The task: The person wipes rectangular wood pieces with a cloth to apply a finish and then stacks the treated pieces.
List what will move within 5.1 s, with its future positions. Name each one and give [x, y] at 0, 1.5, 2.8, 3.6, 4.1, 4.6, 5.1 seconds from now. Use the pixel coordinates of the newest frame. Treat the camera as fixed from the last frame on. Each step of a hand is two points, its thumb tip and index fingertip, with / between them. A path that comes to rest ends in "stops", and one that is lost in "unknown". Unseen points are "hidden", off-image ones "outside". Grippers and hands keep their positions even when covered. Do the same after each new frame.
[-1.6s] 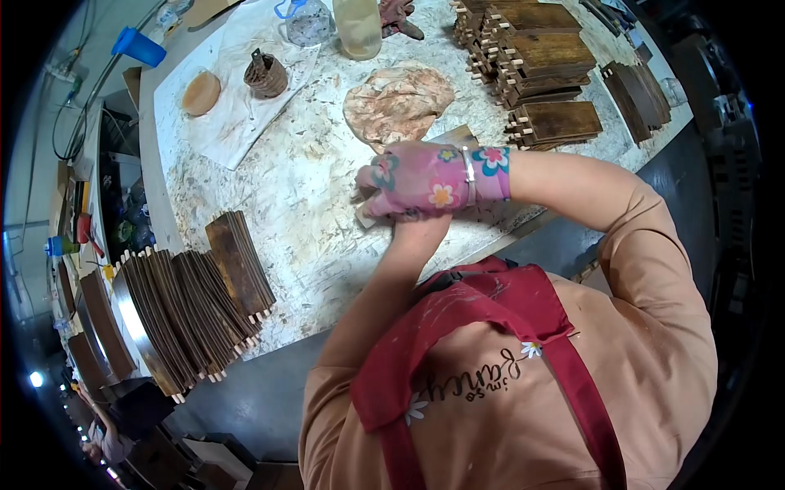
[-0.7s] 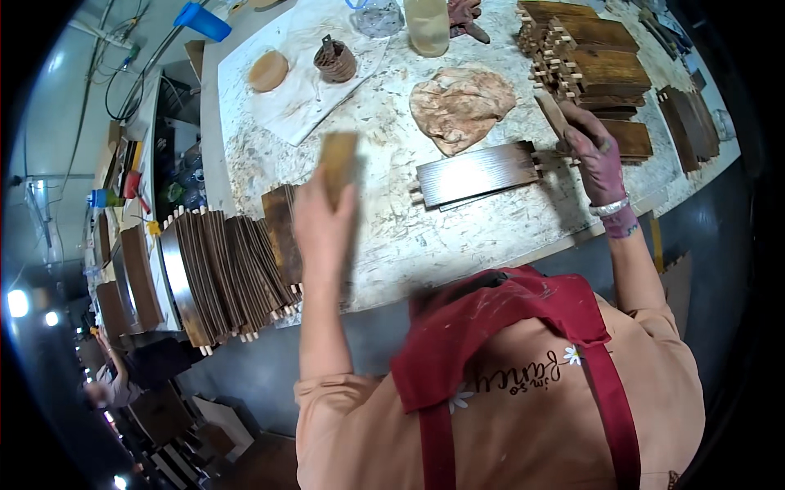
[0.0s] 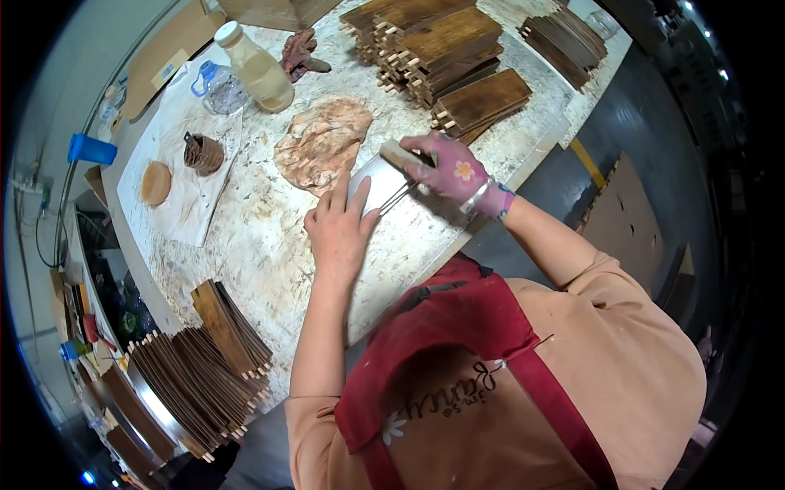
sanding sponge block: [402, 158] [353, 242] hidden [311, 244] [314, 252] stops
thin cotton swab: hidden hidden hidden [320, 132] [368, 144] [389, 152] [392, 153]
left hand: [374, 215]/[364, 182] [334, 195]/[334, 174] [228, 194]/[220, 196] [307, 116]/[303, 120] [357, 131]/[356, 132] [387, 139]/[379, 141] [388, 138]/[383, 140]
right hand: [406, 168]/[407, 145] [363, 264]/[353, 233] [310, 250]/[301, 229] [323, 257]/[307, 233] [330, 262]/[311, 241] stops

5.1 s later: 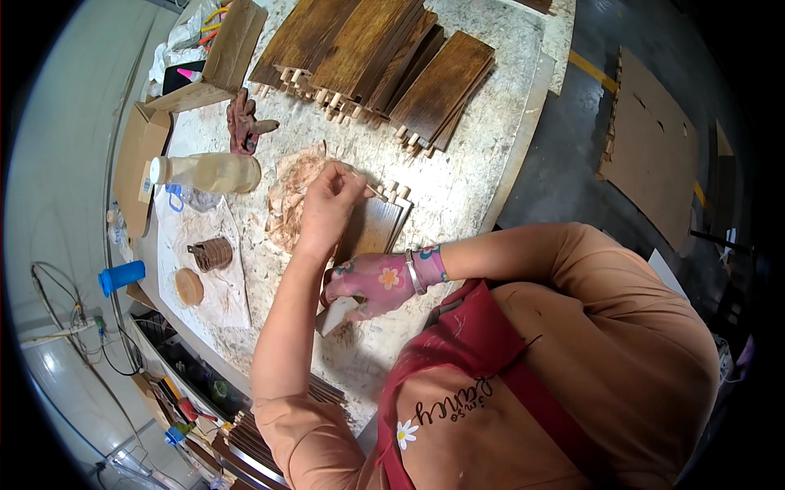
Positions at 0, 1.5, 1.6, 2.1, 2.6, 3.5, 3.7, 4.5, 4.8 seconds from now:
sanding sponge block: [336, 315] [410, 188] [413, 188] [437, 217] [370, 278] [428, 202] [430, 195] [437, 173] [404, 190]
brown wooden slat with dowels: [369, 239] [367, 237] [369, 238] [369, 240] [373, 231] [357, 233] [353, 220] [362, 205] [356, 215]
left hand: [361, 176]/[357, 180] [363, 256]/[341, 226] [363, 255]/[342, 224] [364, 251]/[344, 221] [356, 251]/[344, 217] [336, 239]/[330, 214] [310, 247]/[304, 227] [367, 249]/[337, 215] [365, 254]/[334, 218]
right hand: [353, 319]/[328, 301] [419, 203]/[409, 167] [420, 205]/[410, 169] [451, 230]/[434, 197] [386, 284]/[369, 282] [440, 208]/[427, 208] [442, 203]/[432, 206] [453, 179]/[431, 174] [420, 193]/[400, 190]

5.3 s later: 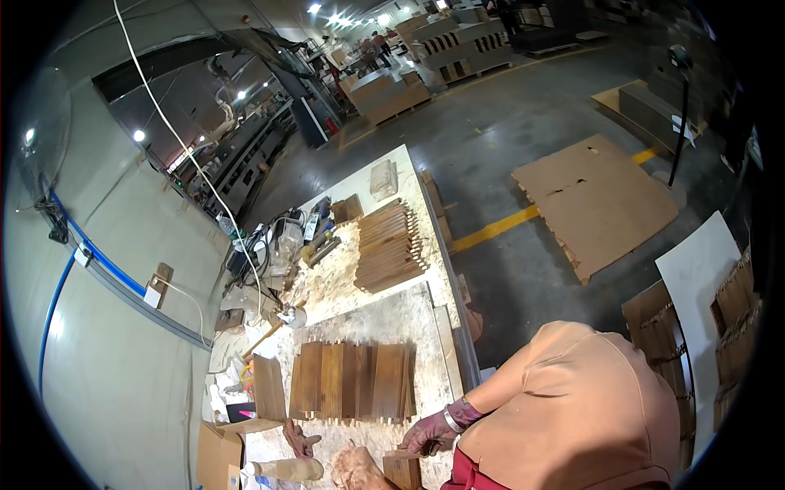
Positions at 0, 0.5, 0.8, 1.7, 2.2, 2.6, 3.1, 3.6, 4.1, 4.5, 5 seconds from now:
sanding sponge block: [400, 454] [400, 466] [403, 462] outside outside [353, 477] [370, 441] [378, 446] [413, 444] outside outside
brown wooden slat with dowels: [399, 474] [401, 480] [403, 477] outside outside [394, 487] [389, 489] [395, 482] [395, 480] [395, 478] [406, 489]
left hand: outside/[379, 478] outside/[379, 481] outside/[380, 479] [434, 466]/[413, 467] [438, 462]/[409, 467] [430, 477]/[391, 483] outside outside/[387, 489] [421, 489]/[394, 485] [431, 471]/[413, 468] [433, 472]/[420, 465]
right hand: [409, 452]/[404, 455] [407, 462]/[410, 464] [408, 461]/[409, 462] outside outside [357, 474]/[354, 470] [373, 439]/[369, 433] [379, 450]/[376, 438] [412, 445]/[407, 439] outside outside

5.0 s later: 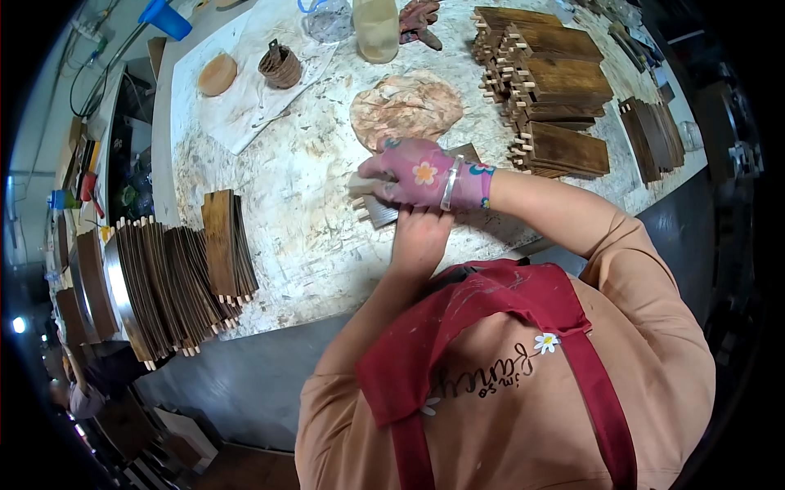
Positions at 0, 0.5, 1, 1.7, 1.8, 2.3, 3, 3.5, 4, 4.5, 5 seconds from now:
sanding sponge block: [368, 185] [478, 137] [500, 174] [496, 221] [469, 224] [475, 200] [370, 156] [521, 171] [473, 158] [354, 178] [395, 185]
brown wooden slat with dowels: [417, 196] [419, 186] [222, 240] stops
brown wooden slat with dowels: [466, 191] [466, 191] [466, 191] [444, 185] [444, 188] [440, 188] [421, 197] [437, 184] [439, 183] [427, 183] [413, 193]
left hand: [442, 220]/[451, 200] [432, 206]/[432, 167] [272, 212]/[241, 186] [419, 205]/[421, 169] [417, 193]/[422, 163] [413, 188]/[423, 161] [458, 224]/[460, 187] [415, 194]/[410, 169] [418, 208]/[419, 170] [434, 224]/[439, 197] [445, 230]/[443, 200]
right hand: [381, 190]/[370, 170] [495, 142]/[483, 118] [509, 191]/[506, 163] [495, 235]/[494, 204] [473, 246]/[467, 216] [484, 215]/[477, 199] [387, 162]/[368, 151] [532, 189]/[525, 160] [472, 164]/[479, 158] [365, 191]/[366, 173] [427, 196]/[399, 182]

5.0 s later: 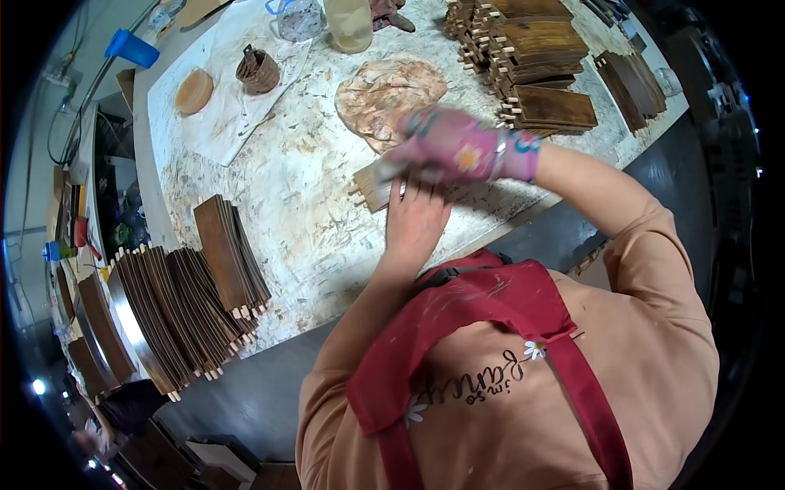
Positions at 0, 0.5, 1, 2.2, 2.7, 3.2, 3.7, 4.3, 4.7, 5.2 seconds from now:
sanding sponge block: [392, 168] [381, 115] [487, 142] [442, 179] [382, 201] [455, 85] [474, 114] [474, 113] [442, 119] [477, 112]
brown wooden slat with dowels: [411, 173] [414, 167] [217, 242] [216, 248] stops
brown wooden slat with dowels: [448, 167] [448, 167] [448, 167] [422, 164] [417, 161] [423, 160] [425, 172] [429, 169] [421, 171] [412, 174]
stained peach cloth: [388, 100] [388, 100] [388, 100] [388, 100] [388, 100] [393, 92] [441, 121] [444, 119] [393, 151] [292, 146]
left hand: [448, 205]/[440, 176] [440, 188]/[429, 146] [238, 236]/[204, 226] [404, 172]/[409, 144] [463, 204]/[452, 168] [405, 127]/[394, 110] [444, 143]/[438, 119] [444, 128]/[432, 108] [397, 189]/[393, 147] [416, 195]/[403, 157]
right hand: [426, 173]/[396, 164] [395, 130]/[380, 105] [498, 150]/[492, 131] [454, 191]/[440, 181] [414, 201]/[389, 192] [455, 87]/[445, 81] [487, 122]/[476, 114] [489, 118]/[476, 110] [453, 127]/[444, 115] [495, 126]/[482, 113]

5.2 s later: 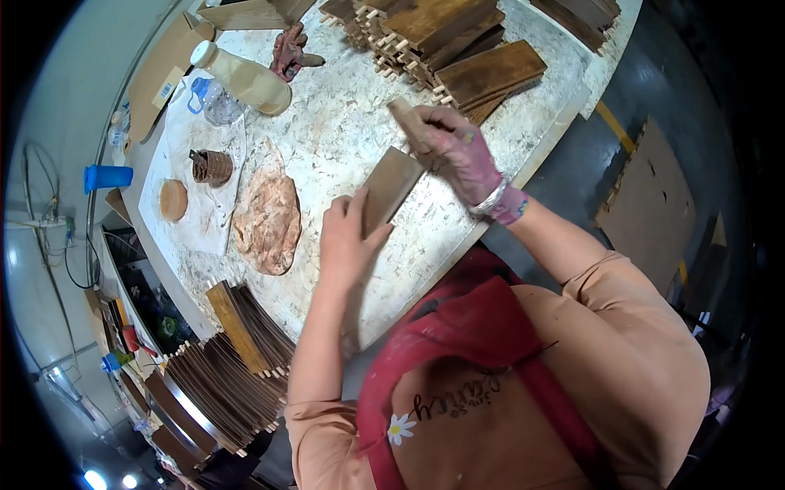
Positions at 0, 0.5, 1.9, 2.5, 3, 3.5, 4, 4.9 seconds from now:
sanding sponge block: [407, 122] [389, 140] [404, 142] [408, 174] [540, 103] [521, 29] [425, 126] [370, 143]
brown wooden slat with dowels: [379, 201] [369, 195] [365, 204] [235, 316] [231, 329] stops
small stack of wooden slats: [492, 78] [492, 78] [492, 78] [492, 78] [492, 78] [480, 84] [389, 203] [357, 212]
left hand: [387, 223]/[364, 190] [370, 229]/[344, 197] [384, 224]/[363, 193] [257, 314]/[214, 312] [307, 240]/[281, 219] [434, 96]/[430, 102] [334, 239]/[331, 228] [366, 246]/[323, 202]
right hand: [425, 132]/[417, 117] [390, 141]/[397, 135] [418, 149]/[408, 125] [424, 181]/[413, 160] [564, 117]/[544, 99] [538, 30]/[528, 30] [448, 125]/[430, 124] [375, 143]/[371, 136]

